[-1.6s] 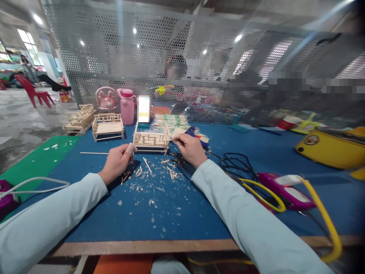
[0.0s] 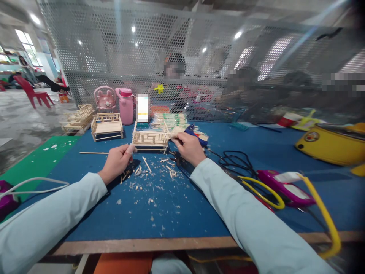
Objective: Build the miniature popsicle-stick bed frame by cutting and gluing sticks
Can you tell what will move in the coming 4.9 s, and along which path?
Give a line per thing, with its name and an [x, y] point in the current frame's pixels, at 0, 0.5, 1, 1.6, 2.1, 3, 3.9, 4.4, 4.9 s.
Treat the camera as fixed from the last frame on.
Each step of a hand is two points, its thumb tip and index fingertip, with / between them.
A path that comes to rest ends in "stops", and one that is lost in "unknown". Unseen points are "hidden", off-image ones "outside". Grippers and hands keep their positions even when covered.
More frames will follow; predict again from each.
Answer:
blue-handled cutting pliers: [179, 162] [179, 162] [179, 162] [179, 162] [200, 138] hidden [175, 163] [168, 171] [179, 167]
short wooden stick piece: [170, 138] [164, 153] [159, 165] [156, 157] [162, 153] [160, 151] [160, 161] [162, 160] [163, 160]
left hand: [133, 146]/[135, 154] [157, 152]/[156, 150] [157, 166]/[156, 172] [161, 157]/[159, 162] [164, 159]/[164, 163] [164, 156]/[163, 163] [172, 173]/[168, 165] [164, 163]/[156, 180] [164, 161]/[158, 174]
right hand: [173, 139]/[171, 141] [169, 153]/[166, 155] [164, 160]/[162, 153] [191, 177]/[198, 179] [208, 154]/[215, 164] unknown

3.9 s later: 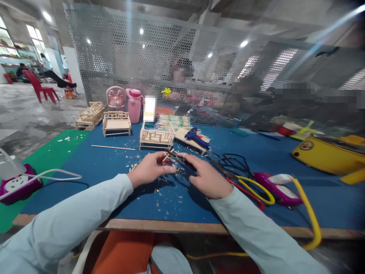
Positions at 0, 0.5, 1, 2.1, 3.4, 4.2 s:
blue-handled cutting pliers: [180, 160] [172, 167] [183, 163] [187, 160] stops
short wooden stick piece: [167, 157] [168, 157] [170, 156] [173, 142] stops
left hand: [177, 168]/[174, 162] [169, 159]/[162, 174] [170, 158]/[164, 169] [169, 149]/[166, 153] [168, 153]/[161, 162] [169, 153]/[162, 162]
right hand: [193, 176]/[175, 155] [183, 178]/[171, 158] [192, 180]/[174, 159] [177, 141]/[178, 145] [176, 138]/[177, 142] [177, 138]/[178, 143]

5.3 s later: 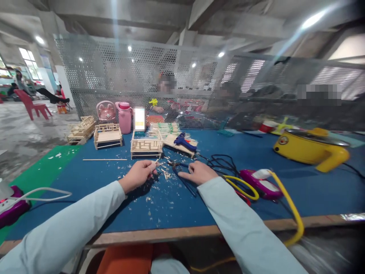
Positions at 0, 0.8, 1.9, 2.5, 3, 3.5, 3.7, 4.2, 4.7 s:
blue-handled cutting pliers: [180, 168] [166, 145] [166, 158] [165, 160] [165, 165] [159, 165] [158, 165] [191, 162] hidden
short wooden stick piece: [157, 161] [159, 156] [151, 153] [150, 152] hidden hidden hidden hidden [159, 167]
left hand: [159, 163]/[157, 172] [159, 162]/[160, 171] [150, 154]/[152, 162] [151, 154]/[151, 163] [154, 156]/[151, 167] [151, 155]/[144, 166] [150, 154]/[146, 167] [150, 162]/[153, 169] [159, 170]/[153, 179]
right hand: [176, 171]/[190, 173] [174, 154]/[174, 154] [176, 172]/[159, 149] [176, 173]/[157, 154] [171, 173]/[155, 156] [167, 171]/[156, 152] [166, 170]/[157, 153] [192, 170]/[183, 152] [171, 166]/[166, 164]

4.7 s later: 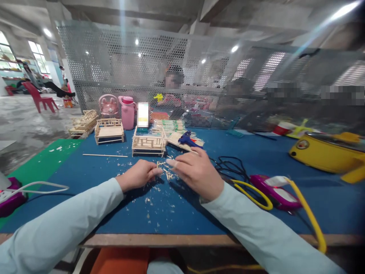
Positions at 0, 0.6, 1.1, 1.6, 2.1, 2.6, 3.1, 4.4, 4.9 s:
blue-handled cutting pliers: hidden hidden hidden [191, 187] [191, 187] hidden hidden [173, 147] [178, 154]
short wooden stick piece: [162, 167] [168, 142] [165, 140] [164, 141] [165, 141] [168, 141] [160, 163] [167, 174] [172, 179]
left hand: [162, 170]/[155, 180] [162, 143]/[154, 148] [157, 146]/[167, 136] [162, 144]/[168, 136] [162, 144]/[167, 137] [160, 145]/[165, 135] [161, 162]/[161, 165] [168, 175]/[167, 183] [171, 178]/[170, 187]
right hand: [175, 167]/[170, 164] [170, 148]/[169, 149] [166, 144]/[167, 146] [167, 145]/[166, 145] [167, 146]/[167, 145] [169, 145]/[168, 146] [157, 169]/[159, 167] [186, 164]/[180, 160] [180, 193]/[160, 159]

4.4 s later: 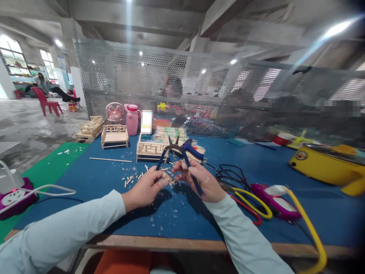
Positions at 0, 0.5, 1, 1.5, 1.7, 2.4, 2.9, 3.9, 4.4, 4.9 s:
blue-handled cutting pliers: [176, 154] [181, 160] [172, 156] [169, 166] [169, 167] [169, 173] [172, 164] hidden hidden hidden
short wooden stick piece: [170, 179] [174, 184] [155, 159] [156, 161] [157, 161] [159, 165] [161, 168] [169, 148] [168, 148] [175, 149]
left hand: [170, 180]/[170, 188] [174, 183]/[173, 192] [159, 160]/[157, 165] [160, 162]/[157, 167] [160, 163]/[156, 168] [158, 165]/[150, 180] [160, 165]/[152, 180] [166, 159]/[161, 155] [160, 150]/[171, 140] [164, 148]/[171, 140]
right hand: [188, 170]/[183, 166] [183, 197]/[164, 164] [181, 171]/[170, 149] [180, 181]/[167, 159] [181, 180]/[166, 161] [173, 183]/[162, 166] [180, 177]/[173, 158] [172, 151]/[171, 154] [169, 151]/[170, 153] [178, 153]/[173, 149]

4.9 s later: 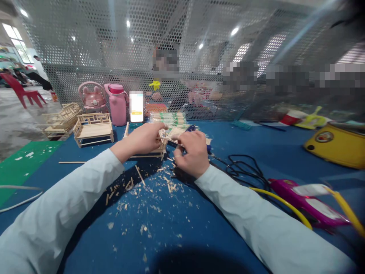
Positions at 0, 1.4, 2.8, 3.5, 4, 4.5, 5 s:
blue hot glue gun: [196, 133] [196, 133] [196, 133] [197, 134] [212, 134] [189, 145] [187, 145]
short wooden stick piece: [173, 142] [167, 139] [150, 172] [156, 182] [158, 186] [160, 188] [161, 189]
left hand: [158, 141]/[167, 129] [136, 128]/[149, 113] [147, 172]/[143, 187] [154, 183]/[149, 197] [155, 185]/[149, 200] [157, 188]/[146, 203] [158, 190]/[146, 203]
right hand: [177, 147]/[170, 141] [172, 147]/[167, 142] [155, 174]/[150, 159] [196, 137]/[194, 135] [204, 142]/[203, 142] [192, 152]/[189, 156] [188, 153]/[187, 157]

